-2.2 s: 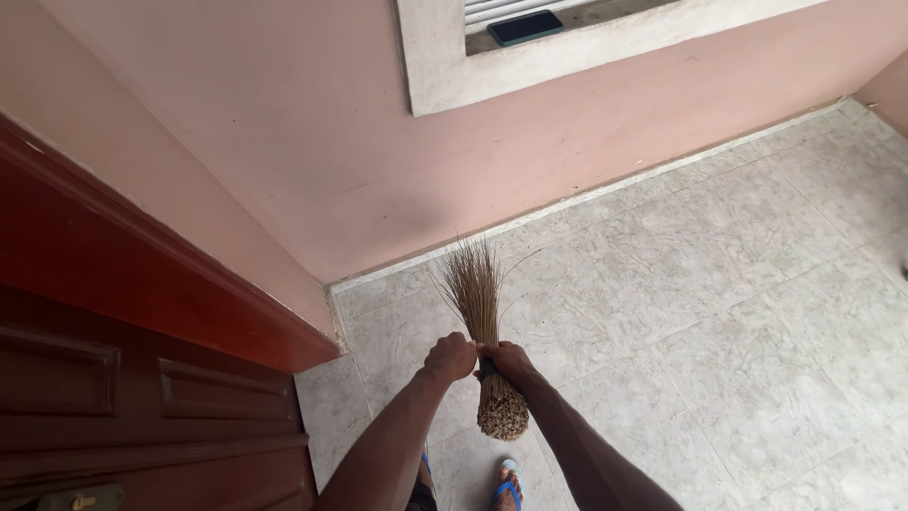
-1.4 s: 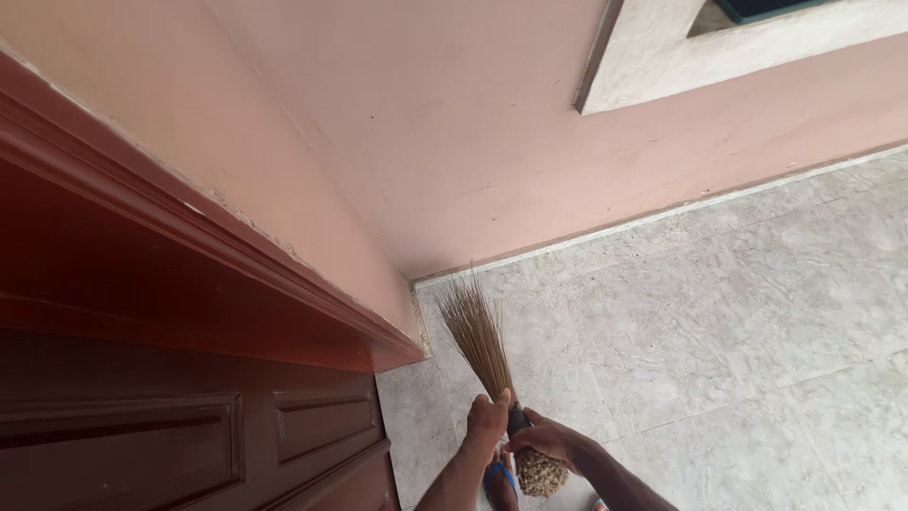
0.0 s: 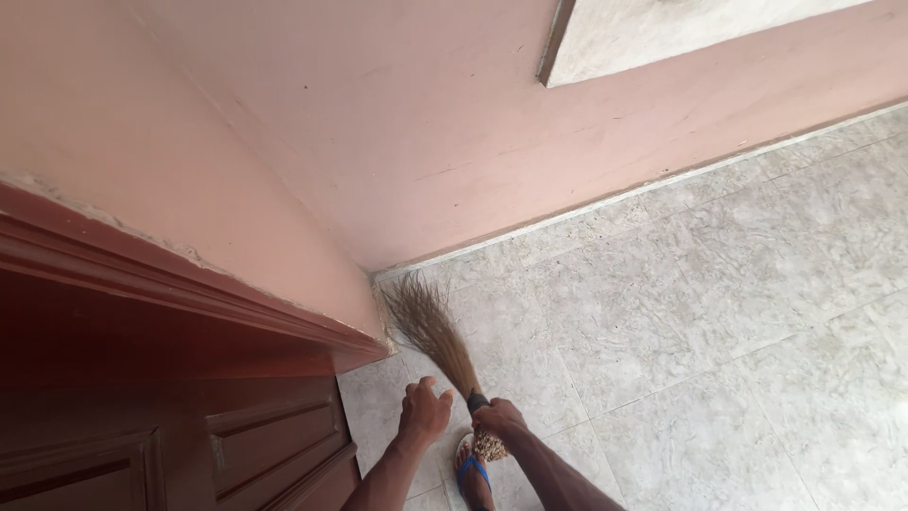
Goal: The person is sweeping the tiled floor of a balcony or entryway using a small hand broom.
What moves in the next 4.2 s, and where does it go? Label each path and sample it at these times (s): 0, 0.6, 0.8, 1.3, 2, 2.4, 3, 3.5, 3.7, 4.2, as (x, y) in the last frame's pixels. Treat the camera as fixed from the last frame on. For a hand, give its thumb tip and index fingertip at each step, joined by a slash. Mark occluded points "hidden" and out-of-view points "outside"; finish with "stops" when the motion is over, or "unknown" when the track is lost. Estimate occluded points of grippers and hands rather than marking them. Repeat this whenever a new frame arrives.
brown straw hand broom: (454, 363) (475, 352) (536, 328) (502, 353) (529, 366) (525, 363) (530, 366) (570, 369) (566, 379) (572, 395)
left hand: (449, 390)/(429, 379) (458, 386)/(438, 371) (449, 382)/(429, 368) (483, 373)/(465, 357) (495, 371)/(480, 350) (497, 379)/(482, 358) (502, 392)/(488, 372) (512, 391)/(498, 370) (529, 400)/(517, 379) (548, 402)/(536, 378)
right hand: (476, 423)/(480, 417) (501, 403)/(504, 397) (538, 382)/(542, 383) (528, 405)/(529, 400) (537, 431)/(544, 442) (530, 432)/(539, 445) (530, 434)/(540, 446) (566, 440)/(577, 453) (574, 450)/(586, 465) (591, 466)/(601, 477)

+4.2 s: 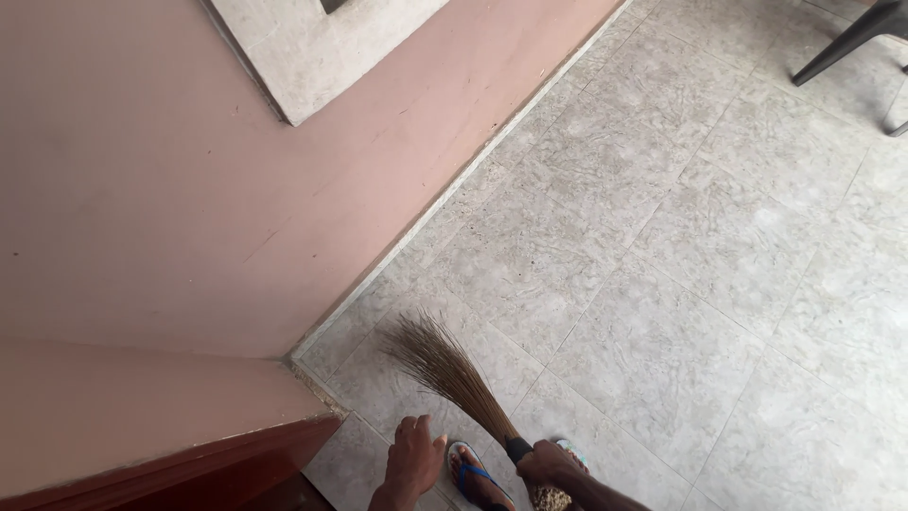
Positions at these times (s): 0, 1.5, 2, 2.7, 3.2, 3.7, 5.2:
brown straw hand broom: (480, 405) (594, 429) (603, 448) outside outside outside (427, 494)
left hand: (443, 438)/(426, 417) (589, 471)/(561, 453) outside outside outside outside outside
right hand: (522, 466)/(539, 468) (650, 504)/(657, 506) outside outside outside outside outside/(492, 508)

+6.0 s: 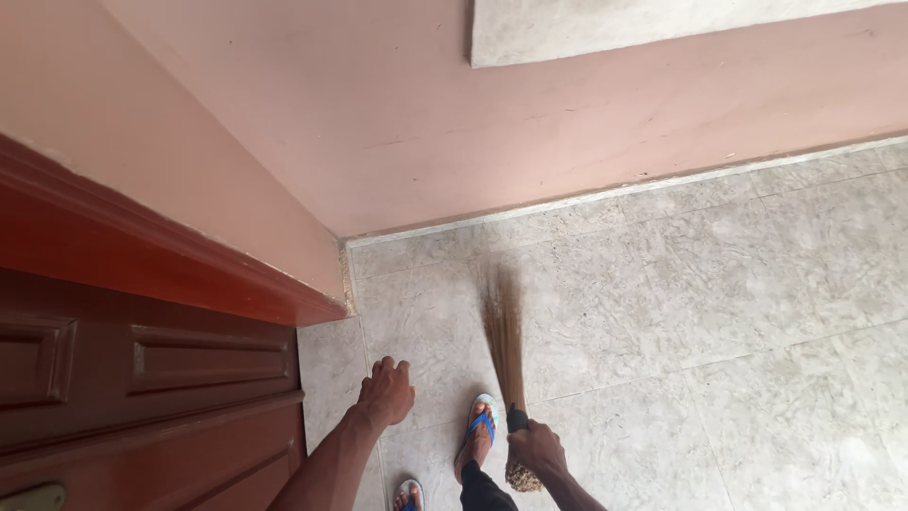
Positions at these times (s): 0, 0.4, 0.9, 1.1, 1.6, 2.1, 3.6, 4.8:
brown straw hand broom: (511, 375) (517, 365) (442, 321) (454, 323) (351, 321) (363, 313) (522, 280) (570, 306)
left hand: (412, 390)/(402, 373) (429, 372)/(420, 353) (403, 363)/(394, 344) (383, 358)/(373, 343) (321, 351)/(314, 334) (303, 345)/(296, 329) (463, 301)/(454, 283) (548, 307)/(542, 287)
right hand: (511, 438)/(521, 434) (508, 418)/(513, 422) (446, 368)/(459, 374) (442, 373)/(451, 378) (356, 374)/(363, 370) (363, 364)/(373, 362) (528, 326)/(532, 321) (577, 355)/(573, 355)

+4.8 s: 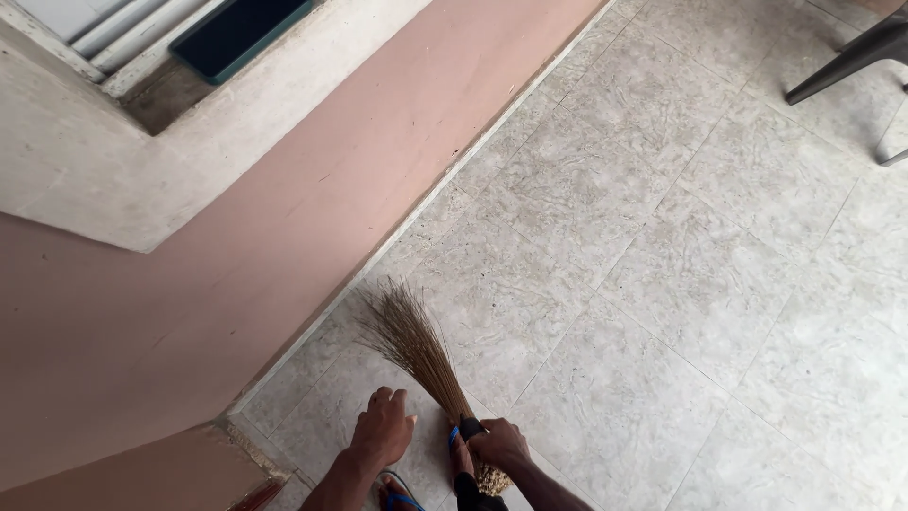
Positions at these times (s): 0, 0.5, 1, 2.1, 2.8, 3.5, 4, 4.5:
brown straw hand broom: (443, 383) (420, 366) (434, 342) (363, 319) (377, 310) (422, 278) (430, 262) (416, 257)
left hand: (411, 419)/(398, 394) (410, 404)/(399, 380) (373, 390)/(366, 372) (307, 358)/(306, 339) (328, 348)/(329, 327) (358, 307)/(354, 285) (356, 140)/(364, 131) (353, 12)/(364, 8)
right hand: (472, 437)/(474, 430) (444, 422)/(446, 409) (426, 411)/(447, 390) (348, 380)/(370, 373) (376, 365)/(381, 367) (411, 330)/(421, 329) (426, 309)/(435, 311) (403, 302)/(421, 310)

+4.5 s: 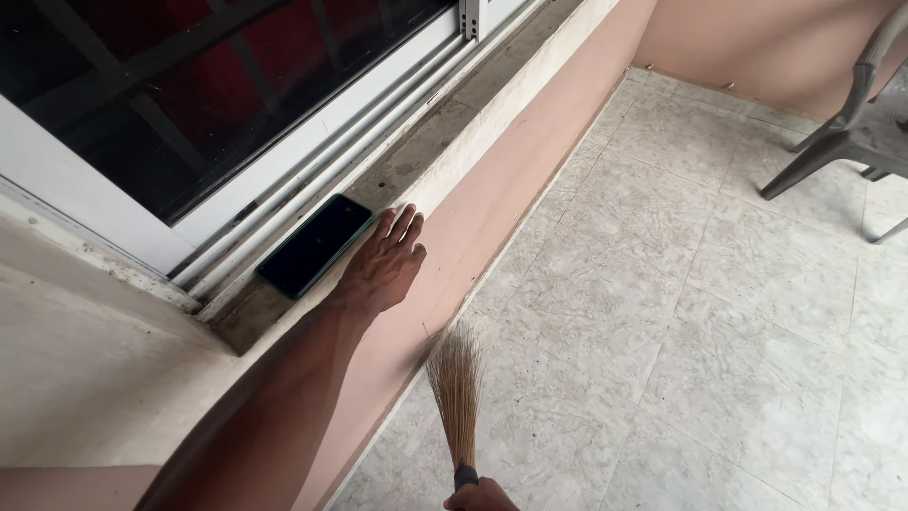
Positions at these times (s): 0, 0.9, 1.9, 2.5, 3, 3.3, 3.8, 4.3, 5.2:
brown straw hand broom: (461, 433) (453, 411) (461, 421) (451, 438) (473, 480) (521, 499) (490, 508) (463, 425) (483, 421)
left hand: (399, 257)/(407, 247) (436, 235)/(450, 185) (433, 247)/(448, 186) (438, 257)/(449, 200) (446, 270)/(457, 214) (447, 274)/(457, 220) (435, 272)/(444, 221) (428, 260)/(434, 211) (422, 256)/(431, 207)
right hand: (456, 495)/(474, 497) (436, 478)/(456, 472) (426, 475)/(445, 478) (441, 510)/(463, 498) outside outside outside (429, 473)/(439, 480) (447, 466)/(459, 473)

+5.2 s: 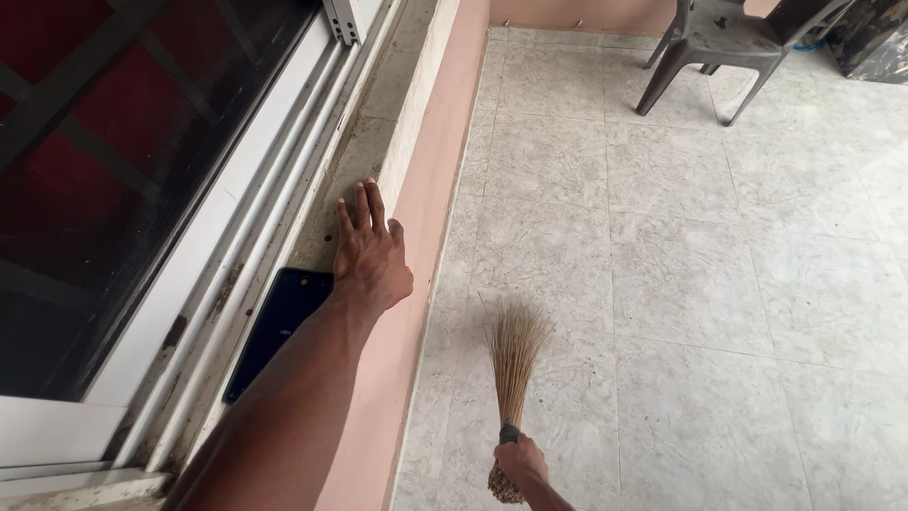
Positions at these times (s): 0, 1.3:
brown straw hand broom: (511, 397) (576, 432)
left hand: (403, 268)/(389, 217) (430, 291)/(411, 246)
right hand: (500, 455)/(512, 456) (597, 489)/(607, 465)

